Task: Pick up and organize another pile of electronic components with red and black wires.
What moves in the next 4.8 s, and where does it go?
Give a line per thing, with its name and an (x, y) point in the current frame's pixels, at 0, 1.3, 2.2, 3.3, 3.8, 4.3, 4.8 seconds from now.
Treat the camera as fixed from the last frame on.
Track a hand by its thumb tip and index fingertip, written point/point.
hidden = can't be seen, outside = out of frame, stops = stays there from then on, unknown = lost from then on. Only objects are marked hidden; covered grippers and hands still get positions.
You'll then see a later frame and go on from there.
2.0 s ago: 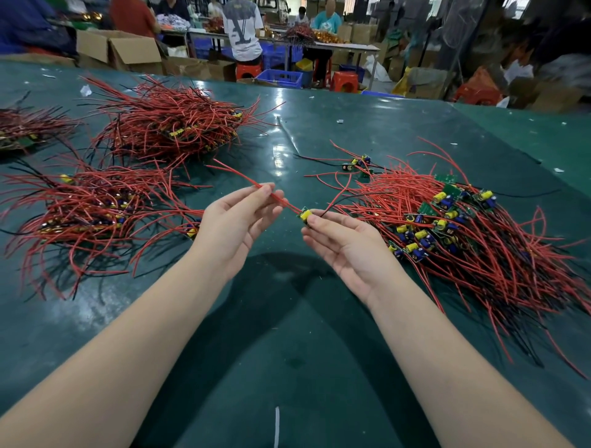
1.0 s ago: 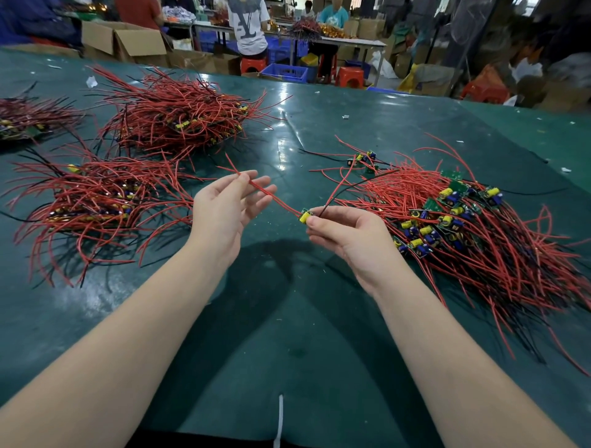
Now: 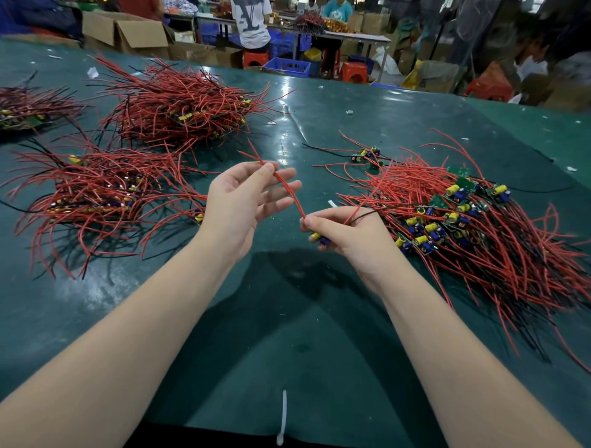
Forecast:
small circuit board with red and black wires: (319, 237) (328, 236) (327, 238) (332, 230) (327, 235) (329, 236) (331, 232)
left hand: (271, 164)/(277, 165) (260, 158)/(275, 157) (256, 158)/(272, 165) (261, 168)/(273, 176) (288, 179)/(300, 176) (264, 160)/(276, 158) (257, 157)/(259, 157)
right hand: (305, 221)/(300, 225) (308, 219)/(310, 230) (307, 219)/(309, 226) (314, 212)/(312, 219) (308, 215)/(308, 223) (309, 217)/(309, 223) (316, 216)/(315, 221)

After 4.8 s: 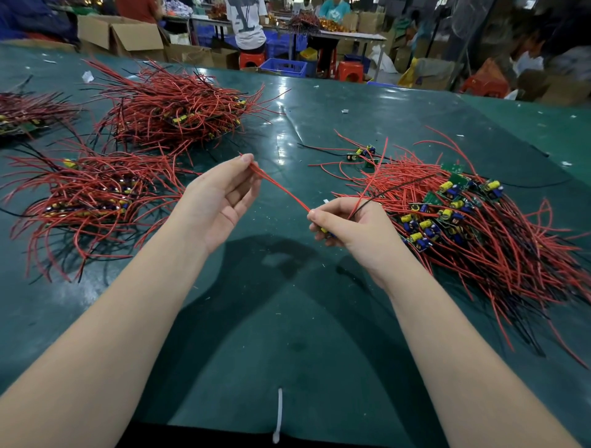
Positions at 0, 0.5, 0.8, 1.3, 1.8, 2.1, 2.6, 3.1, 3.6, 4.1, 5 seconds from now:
small circuit board with red and black wires: (325, 231) (330, 227) (331, 228) (331, 229) (325, 231) (320, 229) (312, 210) (309, 208) (310, 194) (303, 196) (308, 196)
left hand: (249, 158)/(251, 158) (255, 170)/(258, 169) (253, 161)/(255, 160) (259, 169)/(259, 165) (251, 154)/(258, 163) (303, 206)/(312, 205) (293, 194)/(301, 192) (311, 219)/(309, 203) (303, 192)/(310, 191) (299, 190)/(307, 196) (304, 200)/(313, 196)
right hand: (310, 215)/(309, 220) (316, 213)/(316, 220) (316, 211)/(316, 217) (312, 212)/(312, 219) (308, 209)/(307, 214) (308, 211)/(302, 212) (323, 204)/(322, 203) (316, 210)/(319, 203) (320, 199)/(324, 191) (326, 203)/(328, 192) (325, 194)/(329, 191)

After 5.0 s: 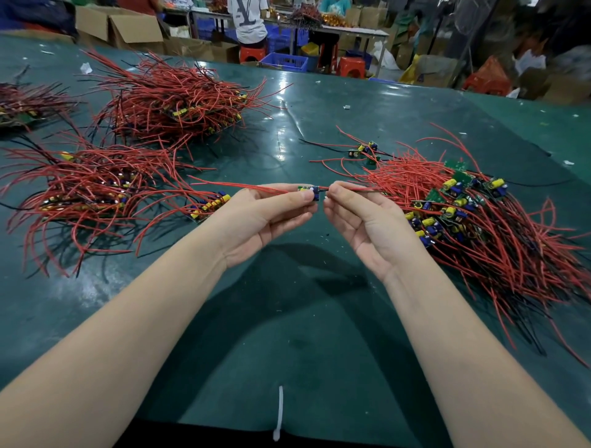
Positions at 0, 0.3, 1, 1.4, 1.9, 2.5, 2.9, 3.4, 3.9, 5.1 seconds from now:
left hand: (308, 196)/(317, 193) (306, 194)/(316, 193) (317, 201)/(319, 195) (306, 190)/(309, 186) (307, 192)/(311, 191) (312, 203)/(309, 200) (314, 206)/(312, 198) (315, 201)/(314, 194) (307, 194)/(308, 191) (309, 195)/(312, 197)
right hand: (329, 190)/(332, 187) (331, 192)/(338, 186) (332, 194)/(337, 190) (326, 197)/(327, 193) (326, 197)/(328, 193) (326, 198)/(328, 199) (327, 203)/(329, 204) (330, 196)/(333, 196) (328, 198)/(332, 190) (337, 194)/(342, 189)

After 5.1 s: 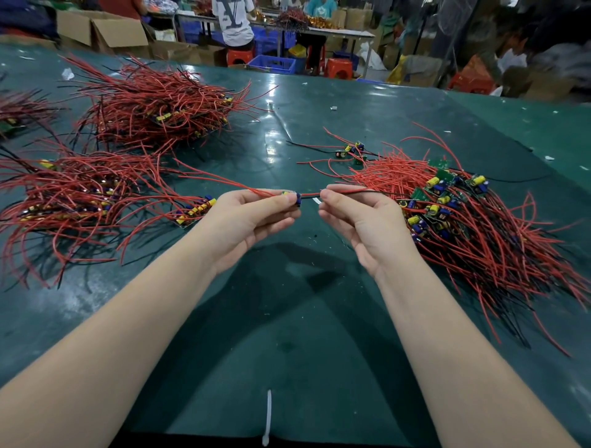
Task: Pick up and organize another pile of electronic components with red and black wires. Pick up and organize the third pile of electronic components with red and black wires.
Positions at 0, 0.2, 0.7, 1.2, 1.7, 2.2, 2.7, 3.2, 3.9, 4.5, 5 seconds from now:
small circuit board with red and black wires: (294, 199) (289, 193) (285, 198) (271, 187) (285, 183) (359, 159) (469, 170) (465, 175) stops
small bunch of wired circuit boards: (195, 211) (195, 211) (195, 211) (195, 211) (195, 211) (195, 211) (195, 211) (199, 205) (282, 217) (281, 213) (280, 206)
small circuit board with red and black wires: hidden hidden hidden hidden hidden hidden hidden hidden (309, 216) (308, 208) (311, 200)
left hand: (294, 197)/(297, 199) (285, 190)/(292, 192) (284, 196)/(287, 197) (268, 184)/(272, 185) (281, 178)/(285, 180) (293, 186)/(311, 190) (276, 183)/(291, 182) (195, 197)/(206, 189) (297, 224)/(307, 193) (308, 223)/(301, 200) (310, 212)/(303, 182)
right hand: (322, 195)/(326, 190) (338, 181)/(340, 175) (352, 181)/(348, 181) (368, 173)/(373, 174) (310, 194)/(302, 191) (356, 160)/(339, 176) (442, 164)/(444, 154) (406, 178)/(398, 165) (308, 212)/(307, 213) (306, 207)/(303, 210) (314, 198)/(308, 204)

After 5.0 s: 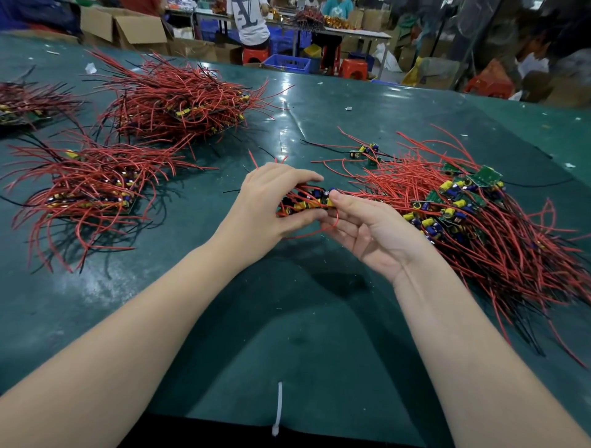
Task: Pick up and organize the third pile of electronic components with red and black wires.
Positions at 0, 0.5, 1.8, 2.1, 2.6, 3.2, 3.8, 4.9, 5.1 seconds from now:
small bunch of wired circuit boards: (300, 200) (287, 204) (229, 200) stops
small circuit board with red and black wires: (327, 198) (338, 195) (350, 186) (325, 197) (319, 200) (314, 194) (320, 192) (326, 211) (324, 212)
left hand: (325, 209)/(319, 179) (307, 210)/(295, 178) (311, 208)/(318, 193) (313, 200)/(314, 191) (302, 198)/(308, 194) (297, 188)/(297, 180) (298, 180)/(307, 177) (302, 197)/(304, 195) (303, 195)/(304, 196)
right hand: (330, 195)/(324, 201) (334, 192)/(334, 192) (344, 185)/(349, 183) (315, 206)/(330, 195) (311, 211)/(315, 197) (311, 203)/(316, 192) (318, 201)/(321, 188) (307, 207)/(305, 215) (308, 210)/(302, 219)

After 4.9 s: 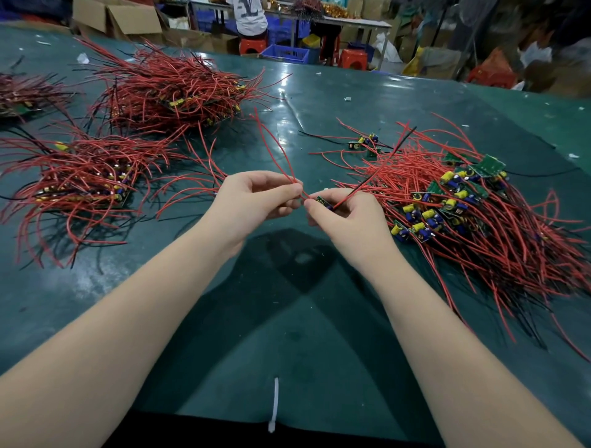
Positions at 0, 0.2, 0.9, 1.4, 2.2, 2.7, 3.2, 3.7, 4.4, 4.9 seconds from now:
left hand: (299, 189)/(301, 187) (300, 187)/(301, 188) (297, 180)/(296, 177) (304, 188)/(299, 173) (292, 172)/(299, 169) (284, 180)/(296, 175) (288, 170)/(298, 168) (306, 194)/(311, 184) (290, 169)/(303, 166) (279, 170)/(287, 161)
right hand: (304, 200)/(302, 208) (305, 203)/(299, 211) (305, 206)/(297, 215) (304, 199)/(300, 210) (306, 195)/(298, 200) (306, 207)/(302, 212) (312, 204)/(309, 205) (306, 202)/(302, 207) (307, 191)/(301, 193) (303, 204)/(301, 205)

